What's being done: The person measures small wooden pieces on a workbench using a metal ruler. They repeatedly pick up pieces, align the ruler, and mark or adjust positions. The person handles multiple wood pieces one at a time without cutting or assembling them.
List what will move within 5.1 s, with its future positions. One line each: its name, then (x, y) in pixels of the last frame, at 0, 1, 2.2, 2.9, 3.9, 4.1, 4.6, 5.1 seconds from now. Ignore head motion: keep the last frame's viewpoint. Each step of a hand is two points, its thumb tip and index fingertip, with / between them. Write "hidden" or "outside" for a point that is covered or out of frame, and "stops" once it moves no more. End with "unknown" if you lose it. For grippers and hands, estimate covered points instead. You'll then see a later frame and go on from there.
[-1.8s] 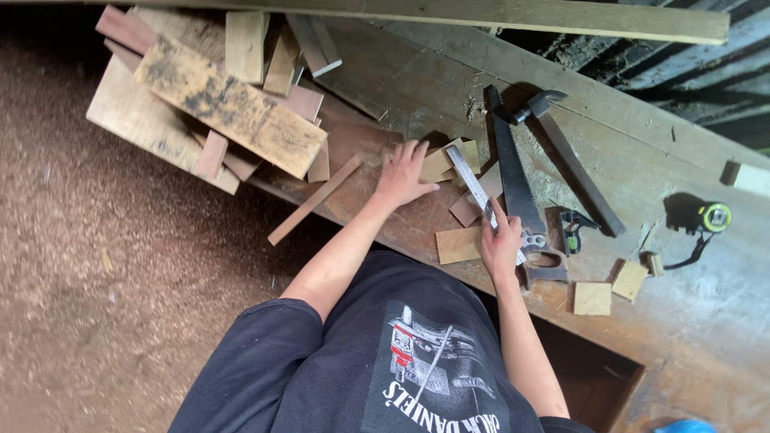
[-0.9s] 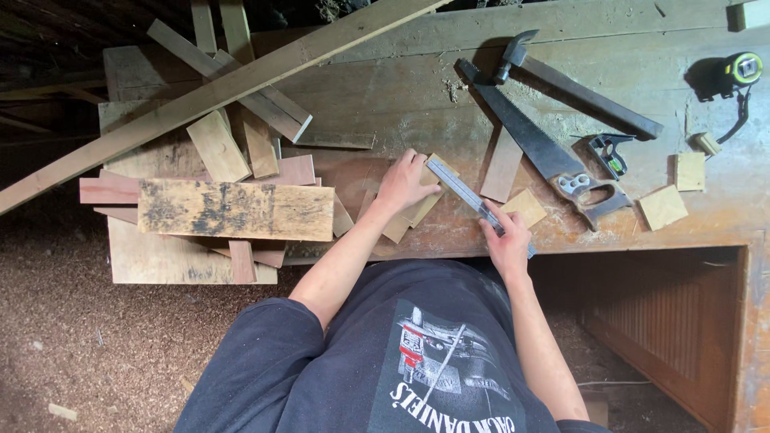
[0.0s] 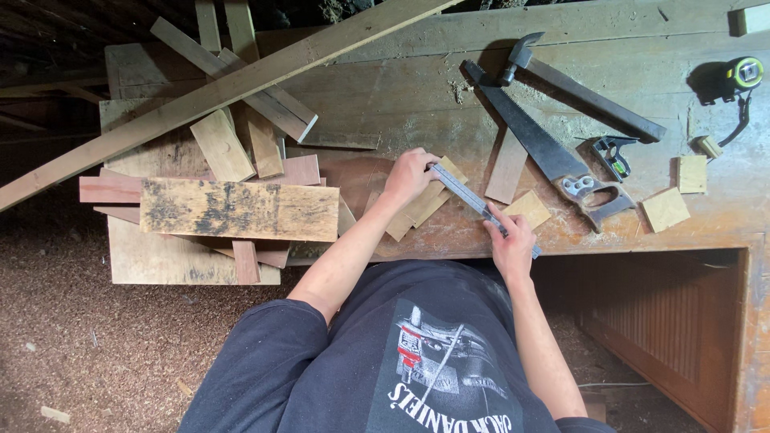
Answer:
left hand: (439, 177)/(438, 163) (438, 170)/(437, 167) (434, 168)/(433, 161) (433, 167)/(432, 160) (441, 183)/(432, 171) (440, 196)/(432, 165) (440, 193)/(433, 164) (435, 200)/(430, 161)
right hand: (486, 225)/(490, 206) (487, 225)/(490, 203) (476, 213)/(469, 192) (451, 200)/(455, 176) (461, 198)/(452, 175) stops

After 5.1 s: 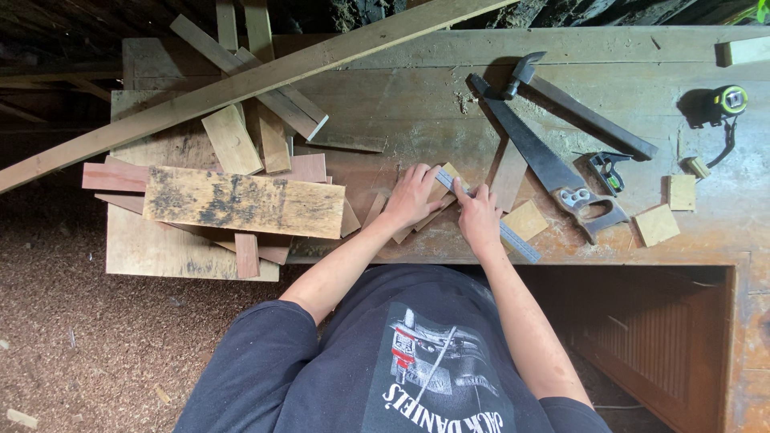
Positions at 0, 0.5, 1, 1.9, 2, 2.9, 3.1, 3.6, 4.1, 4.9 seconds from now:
metal ruler: (487, 216) (486, 216) (498, 211) (510, 209) (507, 207) (490, 199) (490, 199) (491, 199) (489, 201) (493, 195)
small tan wooden plank: (421, 206) (421, 206) (442, 198) (458, 194) (456, 193) (458, 195) (459, 195) (462, 197) stops
left hand: (441, 205)/(437, 167) (440, 210)/(435, 168) (421, 221)/(434, 180) (424, 195)/(431, 167) (422, 196)/(428, 168) (429, 185)/(427, 166) stops
right hand: (468, 208)/(455, 181) (467, 208)/(456, 180) (478, 211)/(465, 179) (486, 210)/(469, 183) (483, 207)/(466, 181) (462, 198)/(447, 178) (464, 198)/(447, 179) (461, 200)/(443, 179) (522, 206)/(554, 188) (501, 222)/(509, 192)

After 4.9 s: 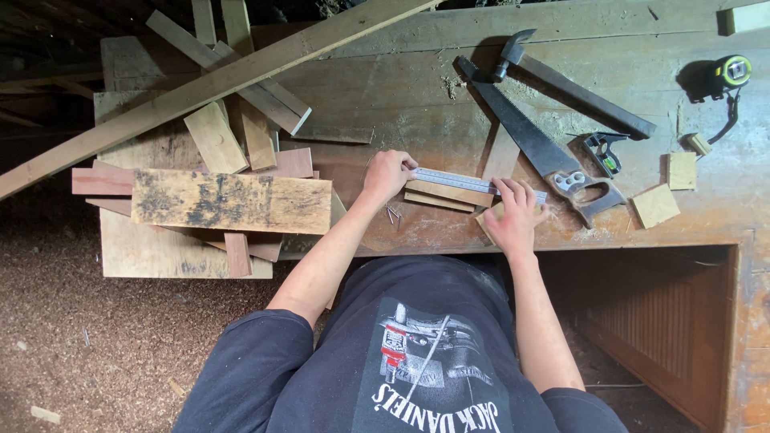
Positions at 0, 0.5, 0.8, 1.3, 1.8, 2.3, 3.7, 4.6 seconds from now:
metal ruler: (478, 185) (481, 188) (481, 188) (486, 182) stops
small tan wooden plank: (450, 190) (452, 187) (453, 189) (459, 183) stops
right hand: (487, 212)/(494, 181) (483, 208)/(494, 181) (484, 209)/(497, 182) (495, 203)/(502, 176) (508, 190)/(502, 172) (499, 201)/(502, 170) (508, 189)/(507, 172) (506, 190)/(505, 174)

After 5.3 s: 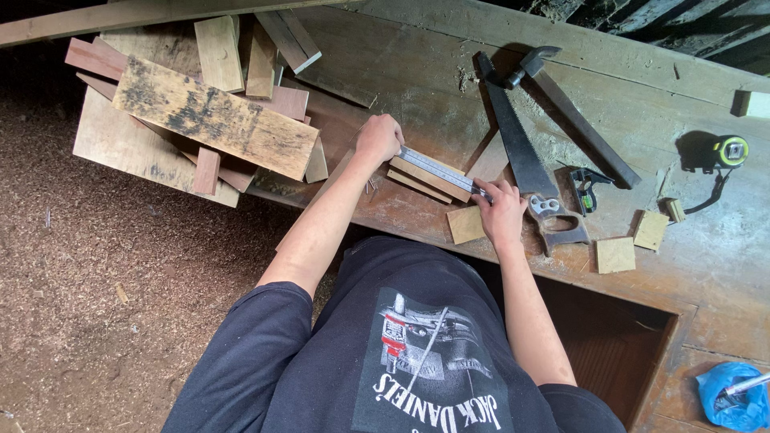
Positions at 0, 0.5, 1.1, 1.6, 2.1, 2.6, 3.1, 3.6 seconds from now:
right hand: (473, 197)/(477, 181) (472, 198)/(476, 181) (463, 210)/(469, 196) (451, 205)/(457, 187) (413, 195)/(400, 161) (419, 198)/(398, 165) (456, 218)/(446, 189) (471, 223)/(464, 195)

